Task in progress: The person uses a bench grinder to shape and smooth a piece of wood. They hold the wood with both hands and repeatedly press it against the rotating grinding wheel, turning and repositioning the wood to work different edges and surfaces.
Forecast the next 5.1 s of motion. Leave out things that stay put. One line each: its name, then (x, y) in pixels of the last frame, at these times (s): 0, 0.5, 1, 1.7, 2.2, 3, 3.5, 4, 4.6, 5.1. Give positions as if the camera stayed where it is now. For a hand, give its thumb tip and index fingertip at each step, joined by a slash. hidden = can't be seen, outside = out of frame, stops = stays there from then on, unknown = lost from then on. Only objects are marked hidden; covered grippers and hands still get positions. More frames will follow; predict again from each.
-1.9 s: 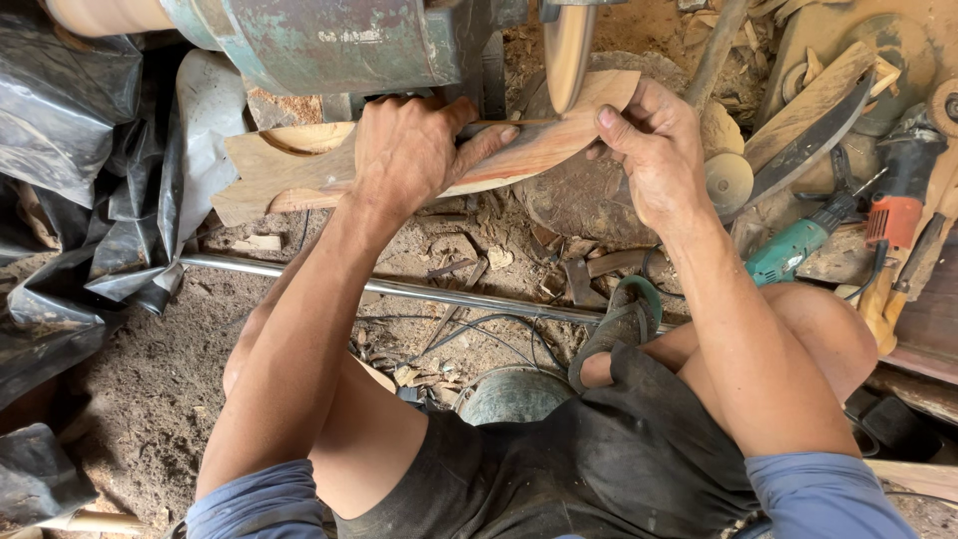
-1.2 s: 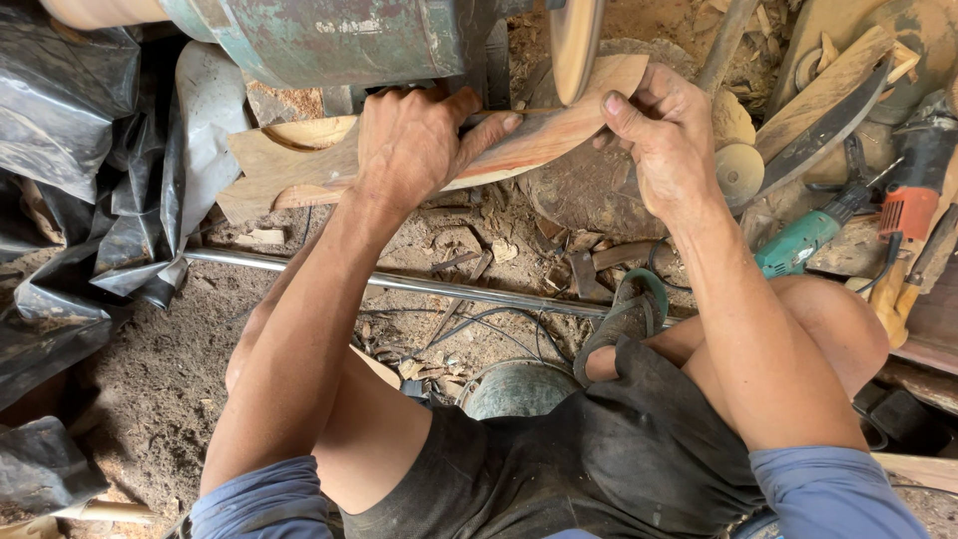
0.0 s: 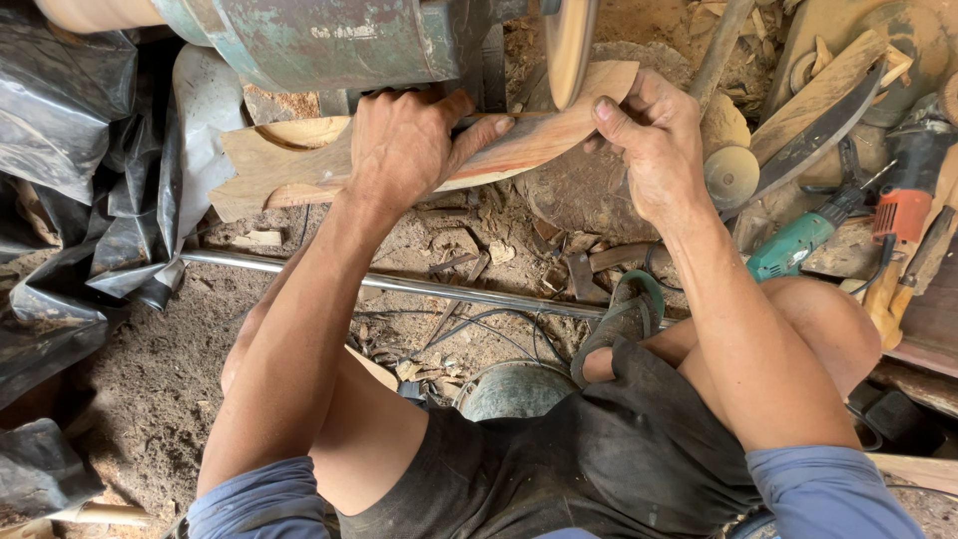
curved carved wooden piece: (431, 151) (457, 182) (518, 217) (432, 171) (434, 158) (436, 152) (490, 203) (600, 241) (576, 219) (576, 245)
left hand: (506, 128)/(465, 115) (512, 153)/(470, 157) (536, 198)/(503, 203) (516, 155)/(461, 152) (510, 132)/(468, 118) (508, 126)/(469, 111) (525, 168)/(495, 174) (602, 231)/(581, 205) (572, 218)/(560, 188) (579, 240)/(568, 206)
right hand: (600, 105)/(593, 93) (599, 102)/(596, 88) (612, 108)/(601, 90) (609, 127)/(598, 109) (601, 120)/(594, 98) (599, 117)/(595, 100) (612, 100)/(602, 85) (655, 83)/(642, 60) (678, 102)/(669, 77) (647, 215)/(636, 193)

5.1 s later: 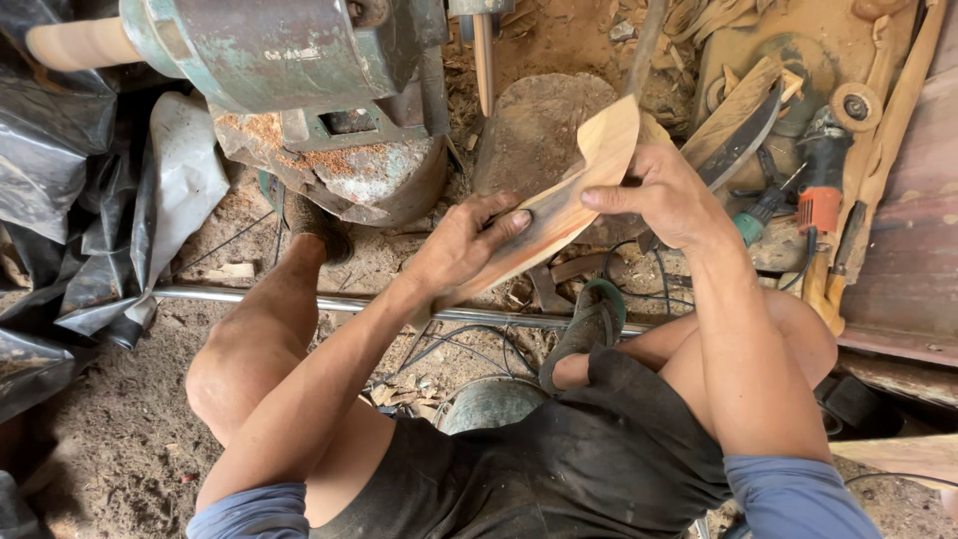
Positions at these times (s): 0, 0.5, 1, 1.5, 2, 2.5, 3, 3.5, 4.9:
curved carved wooden piece: (531, 232) (529, 217) (520, 212) (519, 204) (514, 210) (514, 229) (492, 237) (503, 207) (502, 207)
left hand: (533, 226)/(526, 204) (545, 257)/(511, 200) (549, 233)/(505, 185) (551, 223)/(502, 172) (547, 235)/(498, 176) (540, 256)/(498, 203) (505, 247)/(504, 209) (517, 251)/(492, 189) (508, 235)/(478, 168)
right hand: (587, 199)/(578, 184) (568, 143)/(555, 108) (545, 126)/(530, 100) (541, 108)/(522, 90) (537, 125)/(518, 119) (539, 148)/(524, 125) (590, 167)/(583, 138) (569, 140)/(557, 122) (541, 128)/(535, 99)

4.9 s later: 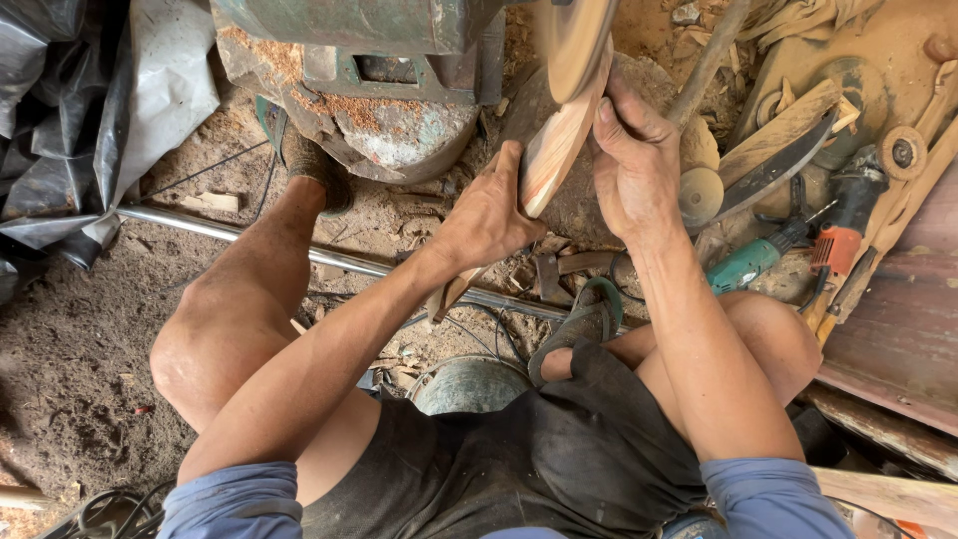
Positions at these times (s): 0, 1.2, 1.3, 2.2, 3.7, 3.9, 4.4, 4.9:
curved carved wooden piece: (534, 192) (528, 223) (528, 222) (595, 232) (561, 175) (561, 176) (585, 226) (668, 119)
left hand: (533, 222)/(511, 140) (533, 242)/(562, 192) (531, 241)/(562, 192) (585, 242)/(607, 209) (585, 220)/(546, 155) (589, 211)/(559, 161) (571, 277)/(633, 237) (590, 231)/(574, 174)
right hand: (602, 111)/(602, 75) (661, 170)/(652, 139) (660, 167)/(651, 139) (702, 184)/(666, 151) (582, 107)/(587, 70) (582, 97)/(585, 62) (634, 162)/(601, 186) (754, 67)/(689, 36)

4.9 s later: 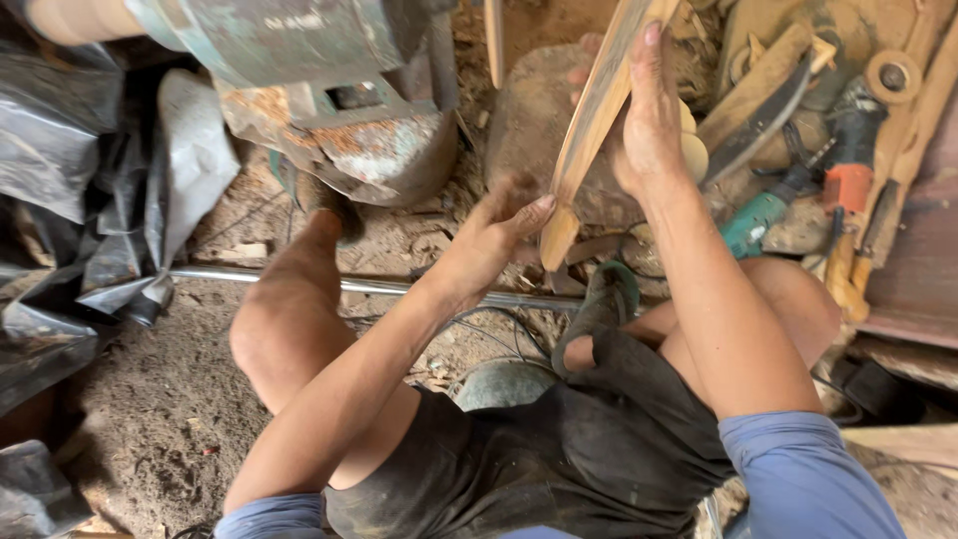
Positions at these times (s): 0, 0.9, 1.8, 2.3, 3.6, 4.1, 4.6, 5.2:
curved carved wooden piece: (602, 102) (515, 8) (516, 20) (513, 25) (510, 27) (508, 33) (503, 53) (563, 13)
left hand: (552, 216)/(535, 170) (529, 111)/(525, 104) (532, 95)/(529, 92) (526, 114)/(521, 112) (523, 107)/(522, 106) (520, 123)/(519, 129) (519, 152)/(517, 154) (564, 176)/(522, 155)
right hand: (661, 39)/(608, 27) outside outside outside outside outside (521, 22)/outside (601, 8)/outside

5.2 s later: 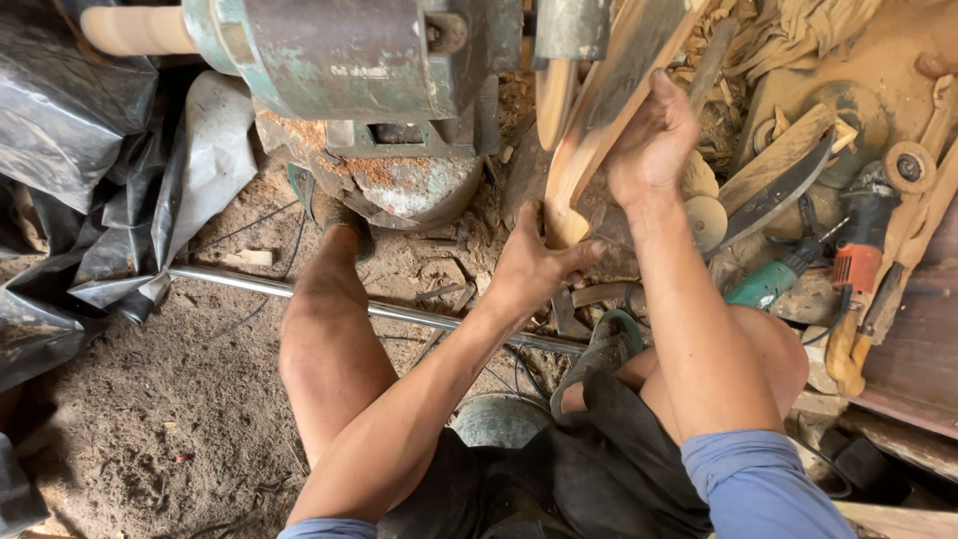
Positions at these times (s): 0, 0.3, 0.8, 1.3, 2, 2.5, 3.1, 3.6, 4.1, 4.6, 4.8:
curved carved wooden piece: (617, 82) (595, 69) (561, 96) (561, 99) (558, 117) (557, 131) (555, 124) (557, 113) (553, 116) (599, 102) (610, 78)
left hand: (603, 245)/(559, 213) (585, 197)/(576, 179) (571, 177)/(562, 175) (568, 188)/(558, 188) (562, 229)/(555, 225) (560, 265)/(553, 257) (562, 244)/(556, 239) (568, 222)/(559, 223) (560, 222)/(554, 225) (585, 266)/(557, 245) (598, 238)/(564, 205)
right hand: (656, 81)/(638, 64) (631, 42)/outside (583, 38)/(574, 13) (580, 54)/(574, 28) (573, 95)/(571, 63) (568, 129)/(568, 97) (566, 112)/(567, 83) (571, 87)/(565, 62) (567, 93)/(556, 73) (618, 114)/(597, 108) (641, 86)/(623, 65)

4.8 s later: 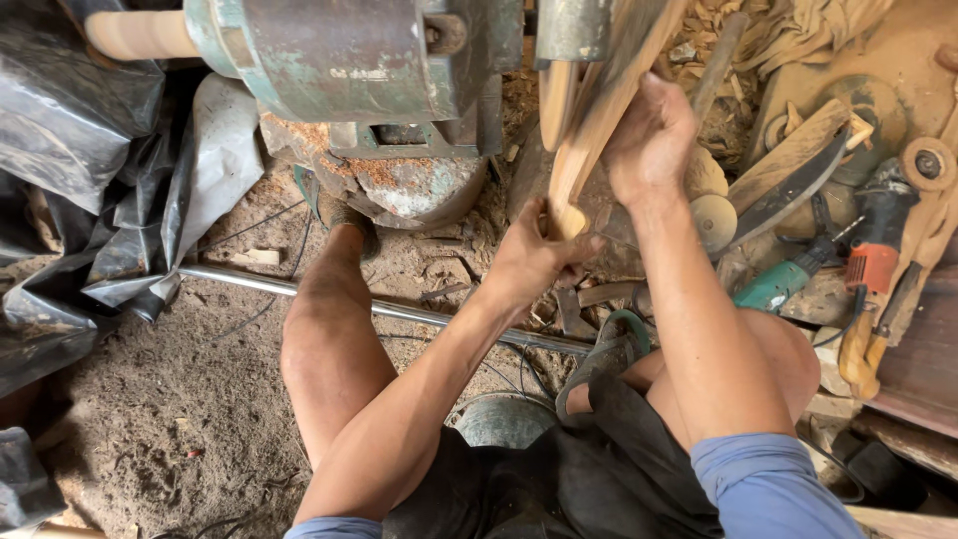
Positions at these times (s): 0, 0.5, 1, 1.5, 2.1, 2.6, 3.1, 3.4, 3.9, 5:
curved carved wooden piece: (617, 78) (576, 90) (570, 95) (569, 108) (565, 123) (613, 123) (591, 157) (559, 160) (563, 154) (551, 189)
left hand: (601, 242)/(568, 207) (583, 176)/(576, 168) (576, 181)/(566, 183) (572, 203)/(566, 203) (565, 230)/(558, 226) (581, 308)/(540, 270) (582, 270)/(561, 238) (573, 262)/(560, 240) (581, 234)/(568, 216) (569, 297)/(558, 267)
right hand: (649, 86)/(631, 64) (604, 42)/(604, 2) (584, 59)/(584, 29) (584, 78)/(586, 46) (581, 107)/(582, 73) (649, 121)/(609, 99) (622, 118)/(621, 73) (578, 126)/(585, 78) (584, 87)/(582, 51) (567, 162)/(570, 119)

